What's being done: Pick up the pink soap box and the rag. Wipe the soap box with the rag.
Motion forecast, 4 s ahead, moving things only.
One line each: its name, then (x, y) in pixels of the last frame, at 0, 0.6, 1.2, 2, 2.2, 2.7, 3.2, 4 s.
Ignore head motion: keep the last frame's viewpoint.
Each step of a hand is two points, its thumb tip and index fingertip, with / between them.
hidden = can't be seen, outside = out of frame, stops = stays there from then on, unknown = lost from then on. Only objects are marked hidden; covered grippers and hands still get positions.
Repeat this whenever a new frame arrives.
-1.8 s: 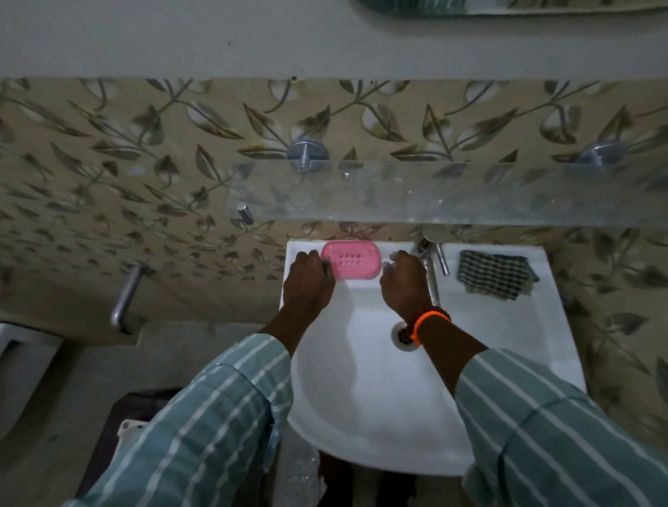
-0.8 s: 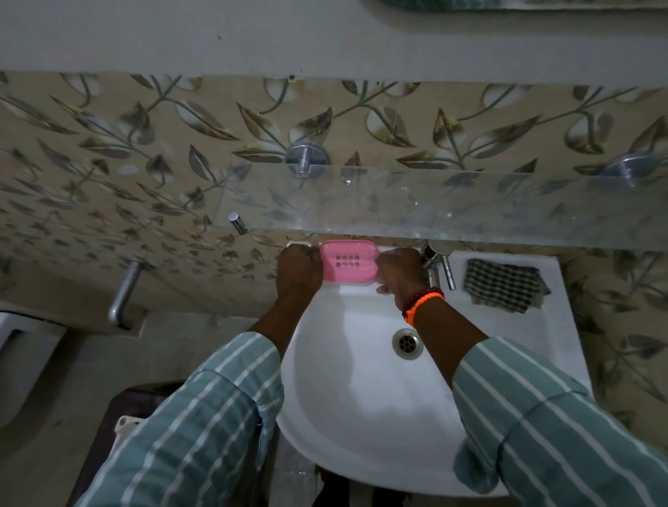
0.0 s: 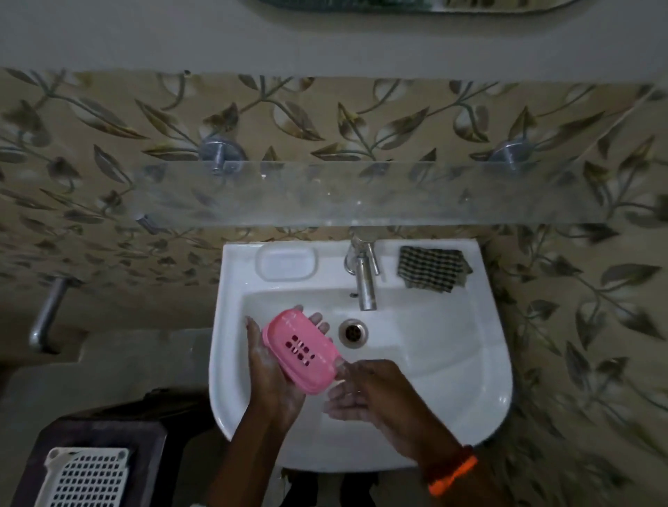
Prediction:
pink soap box: (303, 350) (337, 361) (340, 360) (323, 363) (332, 352) (329, 353) (318, 362) (323, 364)
checkered rag: (432, 268) (430, 266) (395, 385) (338, 401) (332, 409) (335, 402) (327, 409) (310, 426)
left hand: (251, 318)/(302, 312) (311, 310)/(357, 324) (313, 314)/(359, 317) (329, 332)/(369, 333) (323, 334)/(364, 333) (322, 334)/(360, 333) (321, 349)/(361, 358) (306, 327)/(341, 335)
right hand: (338, 366)/(334, 386) (417, 261)/(420, 253) (365, 354)/(360, 331) (370, 362)/(374, 327) (413, 390)/(387, 346) (407, 403)/(403, 358) (388, 391)/(382, 358) (312, 420)/(303, 409)

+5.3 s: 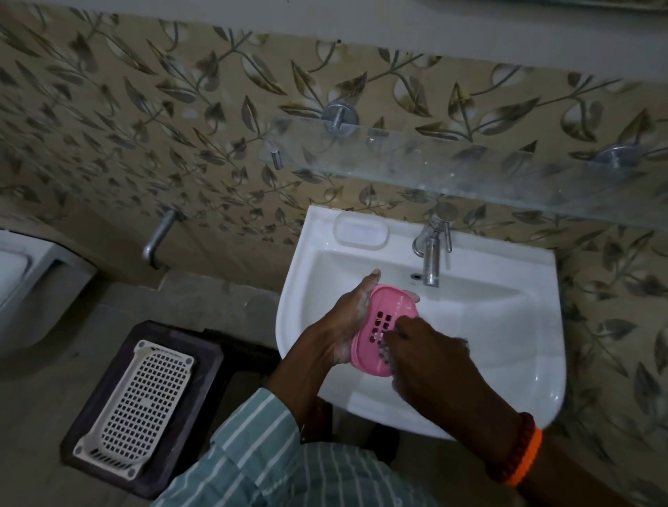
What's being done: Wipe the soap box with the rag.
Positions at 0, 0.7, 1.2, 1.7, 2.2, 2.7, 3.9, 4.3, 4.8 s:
pink soap box: (381, 328) (382, 335) (375, 339) (388, 326) (384, 329) (378, 333) (384, 341) (391, 320) (393, 314)
checkered rag: (388, 352) (400, 381) (457, 321) (380, 380) (389, 379) (389, 366) (407, 345) (394, 400) (392, 379)
left hand: (372, 270)/(405, 301) (388, 281)/(389, 306) (394, 275)/(401, 313) (393, 270)/(406, 308) (387, 272)/(403, 311) (389, 269)/(391, 300) (386, 280)/(402, 306) (390, 264)/(389, 278) (380, 263)/(390, 273)
right hand: (398, 385)/(390, 361) (394, 393)/(375, 384) (415, 363)/(403, 358) (369, 368)/(362, 362) (378, 383)/(372, 363) (384, 371)/(375, 359) (400, 314)/(413, 315) (381, 351)/(391, 366) (382, 337)/(391, 336)

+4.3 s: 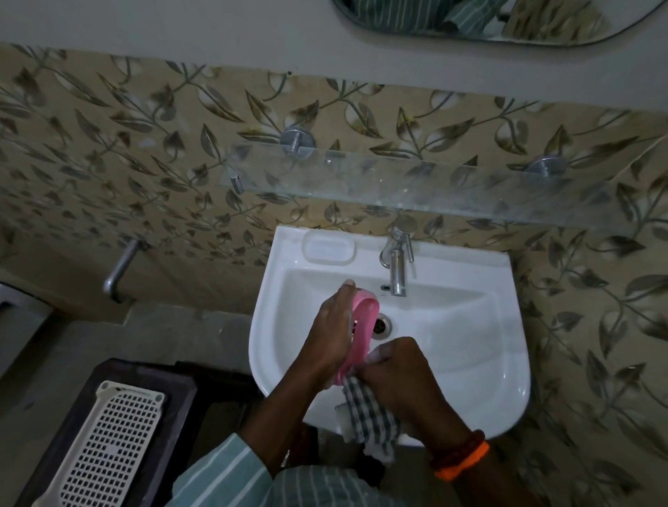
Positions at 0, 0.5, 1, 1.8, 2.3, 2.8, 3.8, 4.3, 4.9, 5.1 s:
pink soap box: (360, 332) (361, 326) (357, 356) (351, 353) (358, 362) (356, 359) (356, 370) (352, 376) (342, 363) (354, 378)
checkered rag: (368, 412) (366, 391) (374, 353) (371, 369) (381, 360) (405, 354) (376, 365) (368, 376) (353, 397) (373, 408)
left hand: (354, 278)/(356, 291) (344, 278)/(356, 287) (347, 297)/(367, 329) (351, 304)/(371, 327) (359, 305)/(374, 335) (347, 303)/(368, 338) (359, 312)/(384, 335) (360, 321)/(380, 341) (348, 306)/(361, 331) (356, 331)/(367, 356)
right hand: (353, 364)/(363, 378) (353, 351)/(362, 348) (371, 320)/(380, 328) (371, 327)/(381, 339) (379, 327)/(388, 329) (406, 341)/(407, 348) (371, 332)/(376, 327) (368, 334)/(369, 337) (360, 375)/(345, 355) (375, 363)/(366, 349)

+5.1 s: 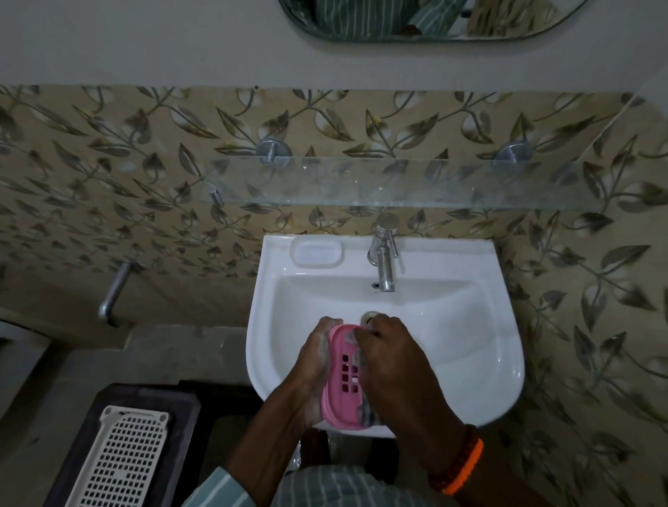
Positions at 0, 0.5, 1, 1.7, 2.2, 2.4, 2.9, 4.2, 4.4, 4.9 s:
pink soap box: (345, 375) (339, 369) (341, 340) (343, 358) (340, 345) (351, 352) (343, 315) (351, 333) (352, 338) (341, 314)
checkered rag: (366, 402) (352, 373) (342, 381) (361, 370) (356, 368) (368, 339) (345, 383) (377, 361) (380, 316) (345, 368)
left hand: (345, 329)/(356, 353) (343, 320)/(362, 340) (336, 300)/(366, 319) (344, 304)/(365, 324) (331, 293)/(359, 313) (346, 301)/(365, 323) (323, 274)/(349, 285) (345, 276)/(362, 287) (353, 280)/(366, 293) (320, 273)/(359, 280)
right hand: (366, 359)/(356, 345) (359, 354)/(351, 338) (334, 380)/(321, 374) (350, 313)/(350, 320) (353, 367)/(344, 360) (365, 340)/(371, 325) (340, 359)/(338, 353) (359, 320)/(374, 318) (367, 321)/(378, 313) (338, 353)/(332, 348)

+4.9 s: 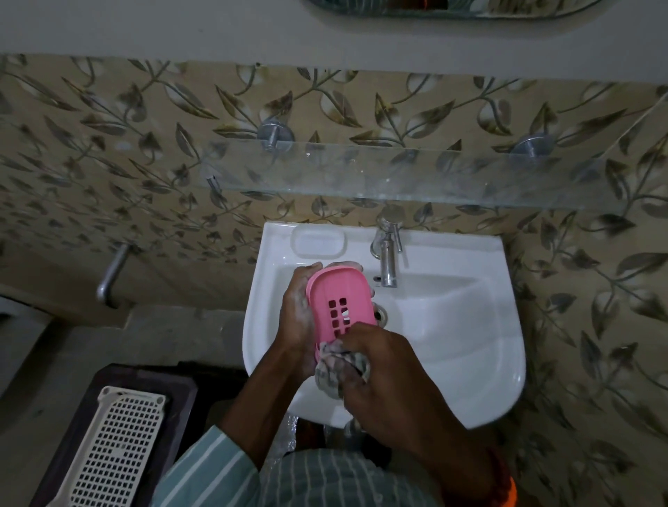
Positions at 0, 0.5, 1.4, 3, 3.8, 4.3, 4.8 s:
pink soap box: (340, 312) (334, 327) (341, 350) (364, 366) (383, 352) (394, 345) (392, 351)
checkered rag: (341, 370) (352, 366) (360, 402) (378, 397) (405, 388) (412, 360) (422, 393)
left hand: (319, 268)/(360, 277) (352, 293)/(347, 292) (335, 287)/(381, 312) (346, 299)/(373, 255) unknown
right hand: (335, 355)/(329, 349) (358, 318)/(364, 311) (359, 358)/(342, 321) (369, 356)/(360, 335) (389, 338)/(407, 326) (406, 352)/(407, 327) (419, 355)/(407, 328)

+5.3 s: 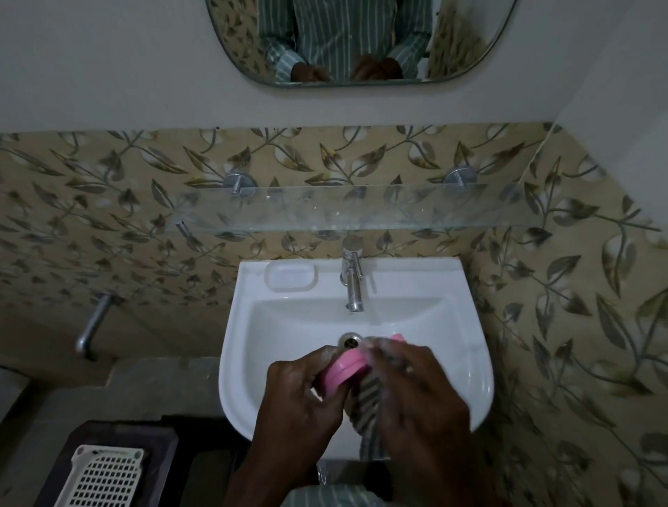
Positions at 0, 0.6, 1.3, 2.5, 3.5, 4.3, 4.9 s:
pink soap box: (351, 367) (357, 382) (360, 384) (346, 384) (363, 392) (352, 374) (337, 387)
checkered rag: (367, 406) (379, 428) (400, 397) (371, 396) hidden hidden hidden
left hand: (350, 369)/(359, 364) (358, 385)/(359, 373) (359, 388)/(366, 372) (352, 389)/(359, 369) (374, 394)/(363, 354) (346, 374)/(359, 364) (334, 381)/(350, 364)
right hand: (379, 371)/(369, 344) (384, 382)/(363, 362) (403, 358)/(396, 337) (380, 366)/(365, 346) (382, 361)/(375, 337) (355, 390)/(340, 366) (355, 387)/(347, 358)

